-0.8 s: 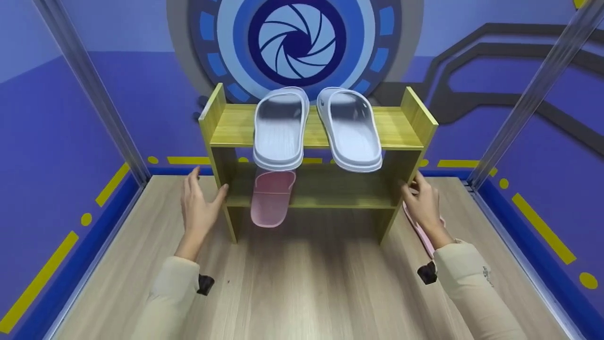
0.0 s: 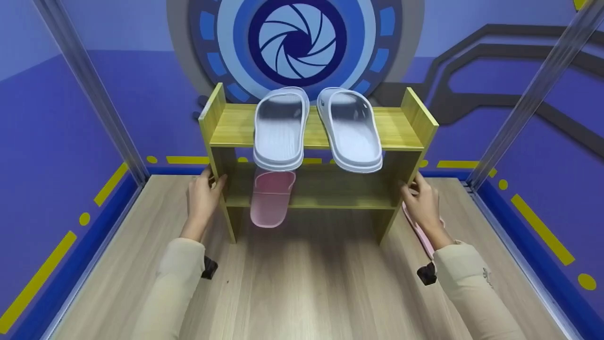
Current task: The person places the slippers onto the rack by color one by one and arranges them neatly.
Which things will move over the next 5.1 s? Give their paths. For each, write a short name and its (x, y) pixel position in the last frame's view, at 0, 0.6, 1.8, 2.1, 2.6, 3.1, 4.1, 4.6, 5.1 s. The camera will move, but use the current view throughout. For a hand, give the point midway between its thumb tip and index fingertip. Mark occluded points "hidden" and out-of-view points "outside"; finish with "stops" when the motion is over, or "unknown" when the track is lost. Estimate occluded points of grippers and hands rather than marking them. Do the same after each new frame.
pink slipper: (422, 230) (422, 230) (426, 229) (426, 225) (426, 227) (426, 227) (424, 230) (424, 244) (425, 253)
right hand: (405, 181) (406, 181) (440, 232) (440, 245) (440, 249) (441, 248) (449, 247) (452, 256) (457, 263)

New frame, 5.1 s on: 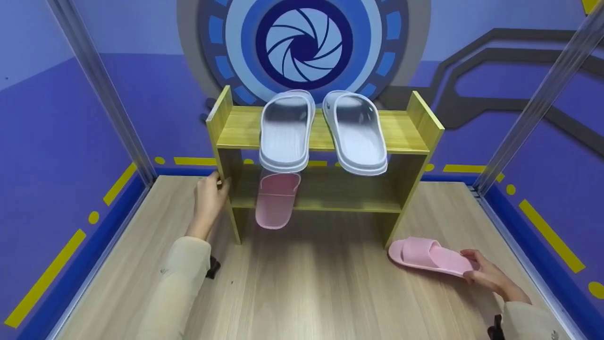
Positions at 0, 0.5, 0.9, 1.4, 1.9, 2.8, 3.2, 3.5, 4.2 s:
pink slipper: (430, 258) (422, 266) (400, 267) (371, 257) (356, 237) (363, 202) (360, 199) (352, 198) (341, 194)
right hand: (462, 268) (454, 274) (432, 272) (404, 261) (388, 246) (385, 222) (379, 220) (372, 225) (355, 222)

